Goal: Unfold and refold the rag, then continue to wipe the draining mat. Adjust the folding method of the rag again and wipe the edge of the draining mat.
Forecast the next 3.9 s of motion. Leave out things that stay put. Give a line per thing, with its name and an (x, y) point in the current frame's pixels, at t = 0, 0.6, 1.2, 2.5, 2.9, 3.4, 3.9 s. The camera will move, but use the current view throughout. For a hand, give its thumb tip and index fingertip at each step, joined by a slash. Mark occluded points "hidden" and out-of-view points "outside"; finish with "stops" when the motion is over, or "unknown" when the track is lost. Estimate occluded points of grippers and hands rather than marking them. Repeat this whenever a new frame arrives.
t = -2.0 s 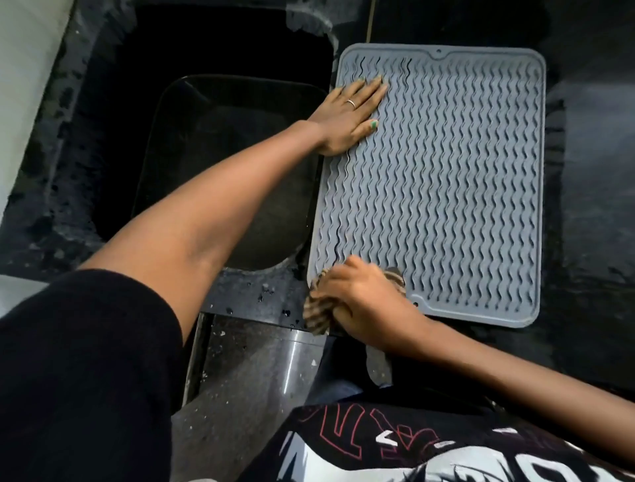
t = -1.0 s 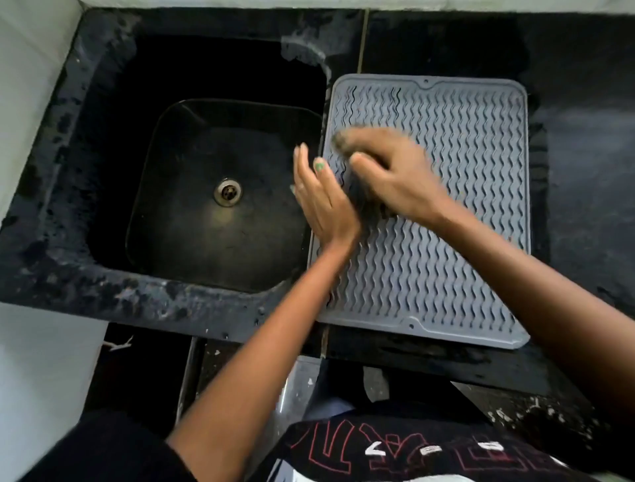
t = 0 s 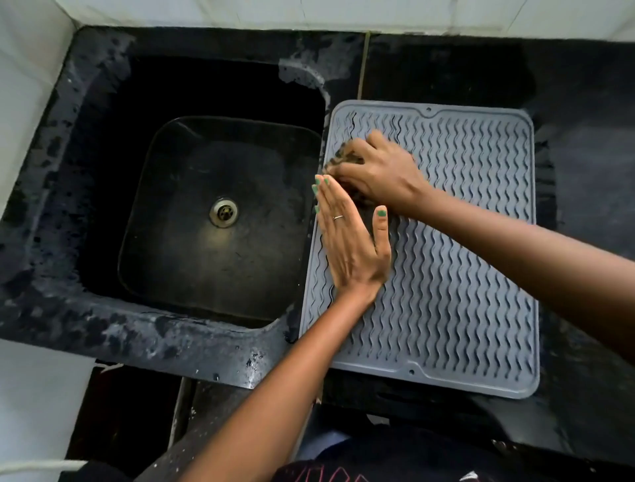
brown checked rag: (352, 174) (380, 183) (379, 115) (423, 171) (434, 194) (488, 204) (557, 257)
left hand: (378, 203)/(327, 180) (390, 210)/(352, 178) (394, 212)/(356, 179) (397, 178)/(389, 159) (386, 170)/(385, 157) (391, 132)/(378, 108) (592, 235)/(571, 192)
right hand: (342, 180)/(337, 172) (373, 178)/(371, 166) (376, 100)/(381, 95) (453, 199)/(463, 148) (498, 166)/(491, 174) (612, 181)/(558, 166) outside/(583, 144)

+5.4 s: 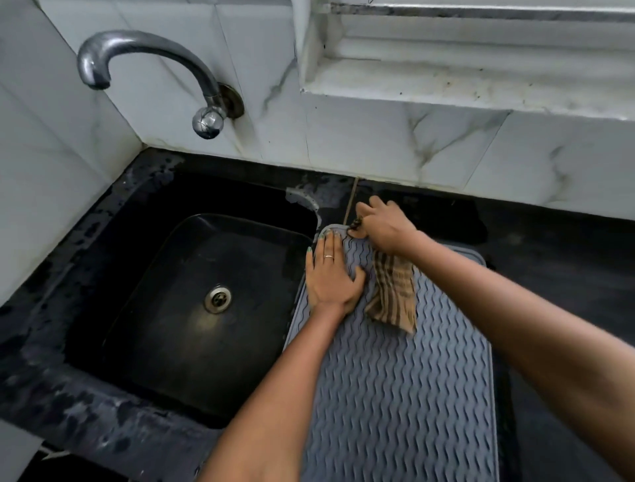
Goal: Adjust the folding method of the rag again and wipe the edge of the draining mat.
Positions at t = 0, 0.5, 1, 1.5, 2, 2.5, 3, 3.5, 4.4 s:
brown checked rag: (390, 280) (411, 281) (460, 281) (459, 283) (463, 301) (469, 349) (477, 442) outside outside
left hand: (359, 264)/(335, 233) (363, 266)/(348, 234) (385, 274)/(378, 245) (433, 294)/(419, 260) (447, 302)/(420, 259) (430, 321)/(428, 285) (428, 336)/(427, 300) (430, 374)/(424, 313) (383, 381)/(390, 304)
right hand: (360, 228)/(365, 227) (407, 234)/(405, 234) (486, 255)/(480, 256) (479, 274)/(467, 248) (479, 321)/(491, 317) (506, 345)/(490, 319) outside/(498, 472) outside outside

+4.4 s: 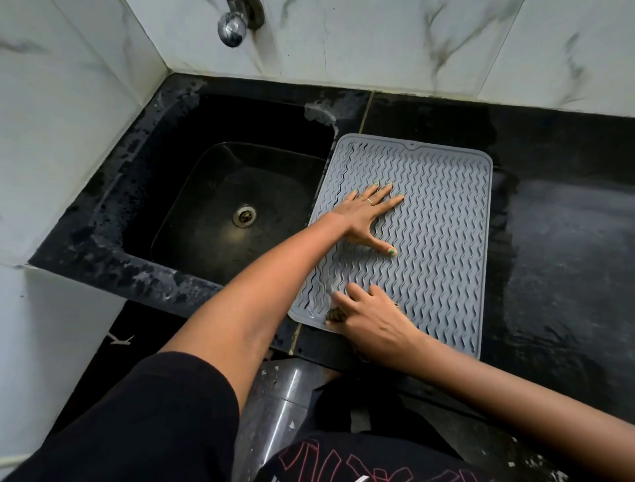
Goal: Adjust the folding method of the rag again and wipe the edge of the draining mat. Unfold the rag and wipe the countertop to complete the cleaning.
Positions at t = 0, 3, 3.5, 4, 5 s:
brown checked rag: (339, 316) (381, 233) (393, 201) (404, 175) (426, 87)
right hand: (343, 329)/(348, 335) (311, 229)/(315, 226) unknown

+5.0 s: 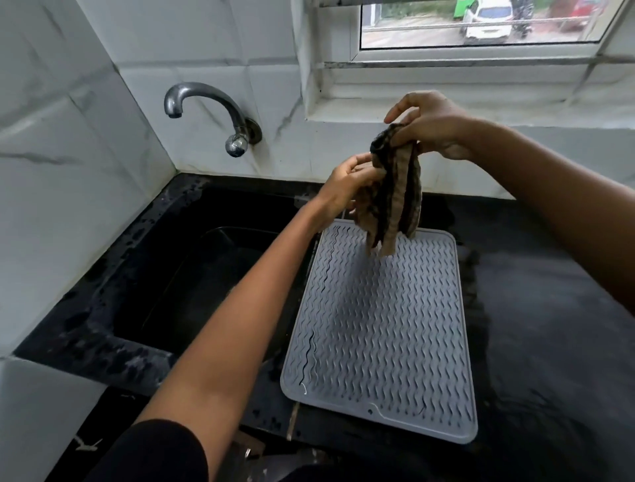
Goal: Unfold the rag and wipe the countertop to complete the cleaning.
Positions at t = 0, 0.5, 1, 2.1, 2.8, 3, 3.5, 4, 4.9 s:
brown checked rag: (391, 191) (414, 200) (397, 183) (422, 211) (413, 201) (417, 169) (409, 162) (412, 160) (532, 480)
left hand: (384, 170)/(381, 163) (420, 175)/(411, 163) (391, 145)/(400, 150) (353, 153)/(367, 177) (356, 149)/(353, 150) (412, 134)/(411, 140) (406, 117)/(413, 121) (394, 128)/(402, 134) (489, 418)/(495, 379)
right hand: (388, 144)/(384, 124) (403, 142)/(407, 125) (417, 233)/(404, 220) (455, 167)/(454, 172) (475, 161)/(483, 148) (434, 138)/(448, 124) (455, 113)/(444, 36) (445, 149)/(448, 138) (597, 400)/(562, 382)

